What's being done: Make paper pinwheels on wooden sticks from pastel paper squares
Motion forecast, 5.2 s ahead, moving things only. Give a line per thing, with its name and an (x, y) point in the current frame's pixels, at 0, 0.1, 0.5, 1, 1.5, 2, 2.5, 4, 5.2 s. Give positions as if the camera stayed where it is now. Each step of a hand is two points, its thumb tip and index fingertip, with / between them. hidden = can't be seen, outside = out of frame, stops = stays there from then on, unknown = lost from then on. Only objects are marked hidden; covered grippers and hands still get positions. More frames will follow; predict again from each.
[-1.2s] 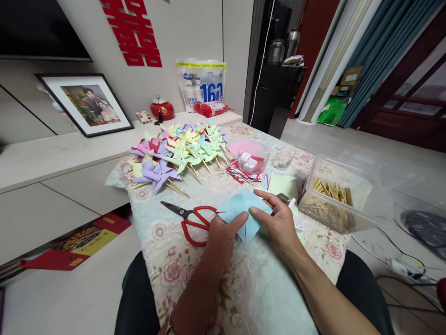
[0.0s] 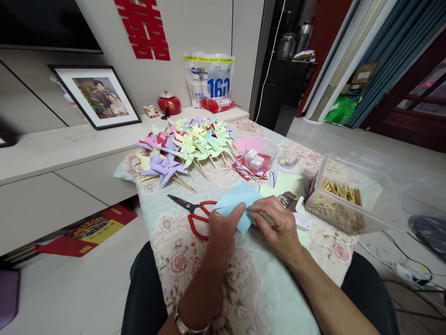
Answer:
light blue paper square: (240, 205) (240, 204) (235, 203) (239, 204) (245, 207) (243, 205) (252, 204) (237, 203) (244, 202)
left hand: (247, 204)/(243, 200) (246, 203)/(241, 199) (240, 199)/(236, 192) (245, 203)/(240, 197) (249, 206)/(245, 204) (247, 204)/(241, 195) (254, 204)/(250, 215) (243, 204)/(235, 205) (251, 209)/(246, 210)
right hand: (255, 211)/(248, 210) (261, 207)/(255, 204) (276, 196)/(270, 190) (256, 209)/(257, 211) (258, 207)/(260, 213) (257, 209)/(258, 209) (264, 203)/(265, 206) (259, 221)/(245, 217) (252, 214)/(256, 221)

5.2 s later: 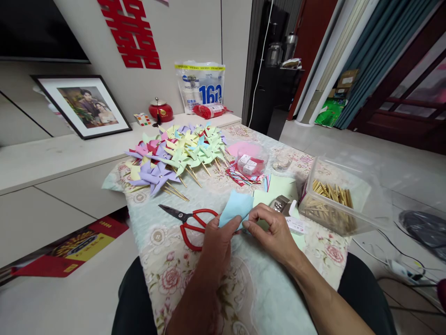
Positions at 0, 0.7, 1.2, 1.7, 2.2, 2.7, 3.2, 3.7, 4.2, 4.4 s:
light blue paper square: (237, 209) (238, 210) (237, 210) (237, 211) (246, 223) (248, 228) (249, 219) stops
left hand: (243, 217)/(239, 217) (243, 216)/(243, 218) (246, 217)/(243, 219) (243, 215)/(240, 216) (250, 222)/(244, 226) (252, 230)/(246, 234) (255, 224)/(249, 211) stops
right hand: (245, 221)/(249, 228) (246, 219)/(253, 228) (246, 220)/(252, 229) (244, 221)/(250, 229) (262, 211)/(259, 192) (252, 235)/(246, 202) (251, 221)/(250, 204) (252, 218)/(250, 201) (250, 222)/(251, 197) (250, 221)/(253, 196)

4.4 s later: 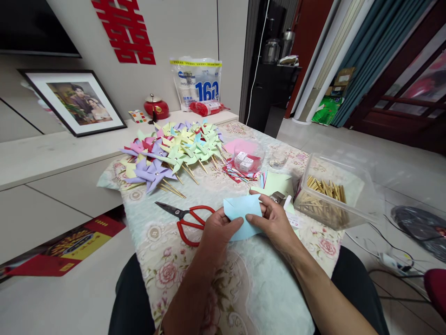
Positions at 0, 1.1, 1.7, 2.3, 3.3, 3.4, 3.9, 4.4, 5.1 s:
light blue paper square: (244, 215) (230, 209) (232, 209) (234, 210) stops
left hand: (248, 218)/(245, 207) (236, 209)/(233, 206) (238, 213)/(236, 209) (243, 215)/(239, 214) (244, 214)/(242, 212) (244, 214)/(242, 212) (245, 214)/(242, 210) (243, 214)/(241, 215) (244, 215)/(241, 216)
right hand: (246, 216)/(249, 192) (248, 220)/(240, 220) (245, 224)/(239, 224) (243, 221)/(247, 227) (245, 220)/(249, 225) stops

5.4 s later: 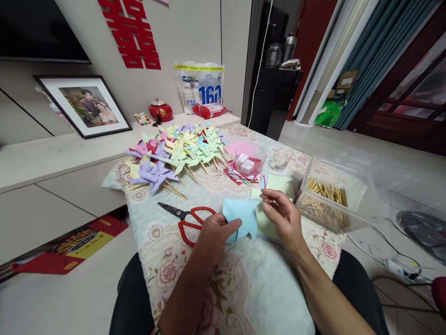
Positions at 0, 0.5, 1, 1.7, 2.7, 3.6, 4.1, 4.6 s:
light blue paper square: (241, 218) (246, 224) (246, 228) (247, 222) (237, 217) stops
left hand: (246, 221)/(245, 221) (248, 231)/(249, 233) (245, 236)/(248, 230) (244, 211)/(242, 209) (240, 215)/(239, 213) (236, 216)/(233, 219) (238, 219)/(235, 224) (241, 221)/(239, 225)
right hand: (262, 205)/(261, 193) (244, 230)/(240, 199) (246, 235)/(238, 201) (249, 225)/(248, 190) (251, 215)/(253, 191) (247, 228)/(238, 230) (245, 233)/(235, 237) (241, 228)/(247, 233)

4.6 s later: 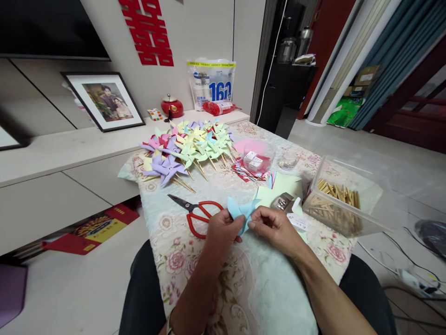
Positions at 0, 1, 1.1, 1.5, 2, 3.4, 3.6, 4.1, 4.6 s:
light blue paper square: (243, 211) (245, 214) (245, 214) (245, 214) (244, 214) (248, 226) (249, 229) (251, 234) (252, 226)
left hand: (248, 217)/(245, 220) (250, 218)/(247, 221) (250, 219)/(247, 220) (249, 219)/(246, 220) (249, 219)/(247, 222) (249, 228)/(245, 232) (249, 234)/(245, 236) (247, 234)/(242, 238) (246, 209)/(248, 223)
right hand: (247, 223)/(254, 228) (252, 225)/(259, 229) (252, 225)/(259, 228) (251, 225)/(257, 229) (251, 225)/(257, 229) (263, 217)/(256, 192) (253, 232)/(246, 198) (252, 235)/(243, 201) (256, 227)/(251, 194)

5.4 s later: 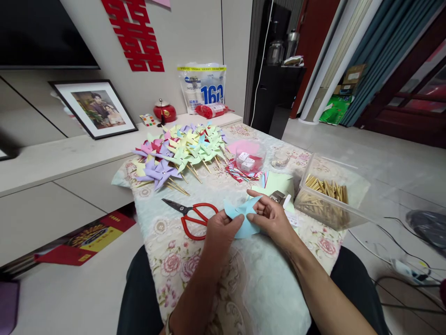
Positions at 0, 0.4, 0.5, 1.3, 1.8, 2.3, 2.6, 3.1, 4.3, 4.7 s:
light blue paper square: (244, 217) (232, 214) (231, 214) (232, 215) (235, 216) (236, 218) (231, 215) (234, 216) stops
left hand: (247, 215)/(244, 212) (234, 211)/(231, 215) (234, 211)/(231, 213) (235, 212)/(233, 213) (239, 216)/(238, 213) (239, 216)/(238, 213) (234, 213)/(234, 213) (238, 215)/(237, 213) stops
right hand: (248, 215)/(246, 192) (245, 217)/(245, 191) (244, 219)/(244, 192) (243, 224)/(236, 223) (239, 227)/(239, 231) (243, 220)/(242, 223) (245, 227)/(236, 224) (241, 226)/(237, 229) (243, 228)/(233, 229) (242, 230)/(229, 235)

